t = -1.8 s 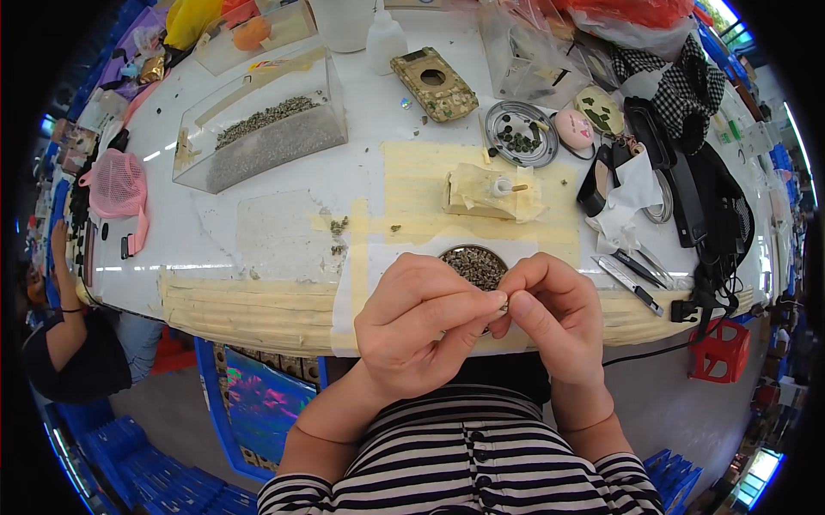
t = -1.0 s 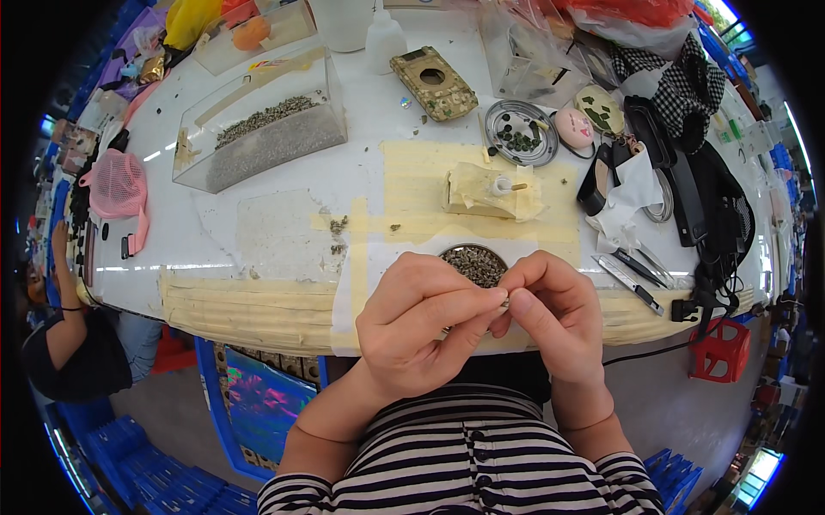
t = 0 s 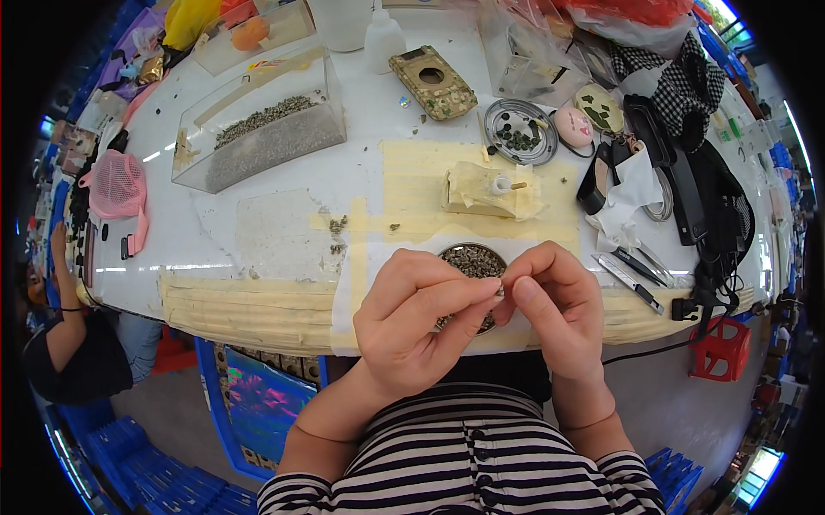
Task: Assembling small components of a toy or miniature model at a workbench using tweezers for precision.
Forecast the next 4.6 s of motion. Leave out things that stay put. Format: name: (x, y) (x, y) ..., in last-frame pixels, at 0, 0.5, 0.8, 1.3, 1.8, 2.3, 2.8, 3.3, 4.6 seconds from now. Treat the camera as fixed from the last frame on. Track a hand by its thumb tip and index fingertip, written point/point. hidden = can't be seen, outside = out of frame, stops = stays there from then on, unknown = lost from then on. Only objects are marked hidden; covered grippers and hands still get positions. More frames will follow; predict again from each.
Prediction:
tiny olive-gray model part: (500, 292) (494, 273) stops
left hand: (483, 297)/(490, 277) (479, 284)/(480, 266) (479, 282)/(481, 266) (480, 279)/(482, 263) (479, 279)/(483, 259) (486, 288)/(489, 268) (479, 287)/(481, 275) stops
right hand: (517, 285)/(504, 277) (511, 286)/(503, 273) (512, 283)/(503, 270) (510, 284)/(502, 268) (503, 278)/(504, 263) stops

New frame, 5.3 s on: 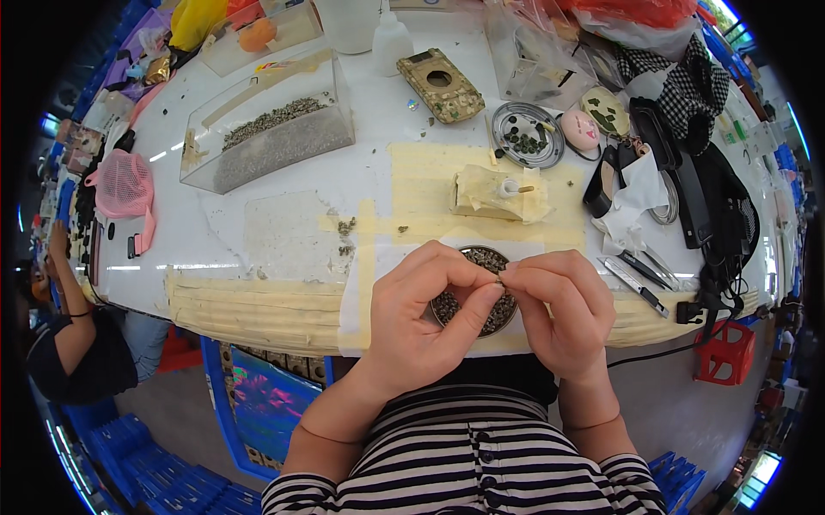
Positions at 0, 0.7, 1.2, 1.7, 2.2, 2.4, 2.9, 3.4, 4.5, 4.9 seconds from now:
tiny olive-gray model part: (499, 279) (487, 269) (513, 287) stops
left hand: (490, 290)/(488, 285) (480, 279)/(479, 273) (497, 289)/(506, 274) (501, 293)/(508, 279) stops
right hand: (508, 284)/(512, 271) (498, 286)/(498, 269) (515, 283)/(517, 282) (517, 283)/(523, 285) (515, 285)/(518, 286) (516, 284)/(517, 287) (521, 286)/(527, 288) stops

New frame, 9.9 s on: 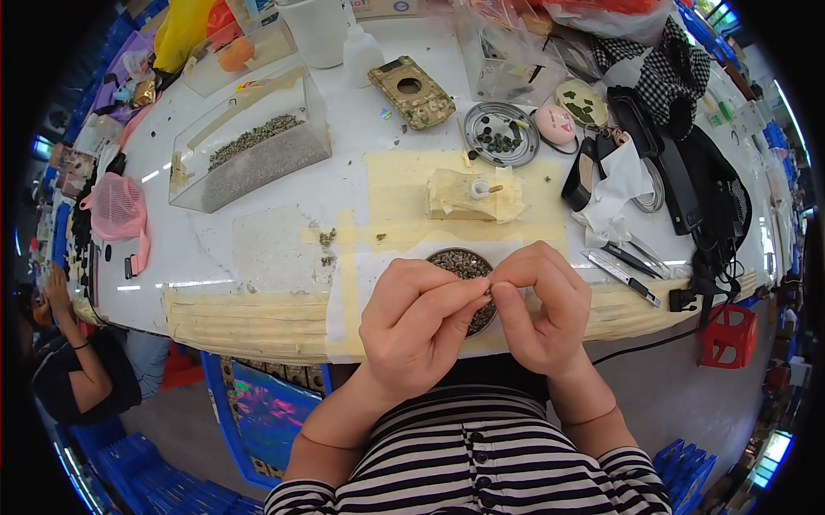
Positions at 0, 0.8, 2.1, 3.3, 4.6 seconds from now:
tiny olive-gray model part: hidden hidden hidden (334, 231) (463, 286)
right hand: (491, 283)/(500, 286) (492, 282)/(500, 284) (491, 280)/(501, 283) (495, 280)/(503, 283) (471, 287)/(475, 276)

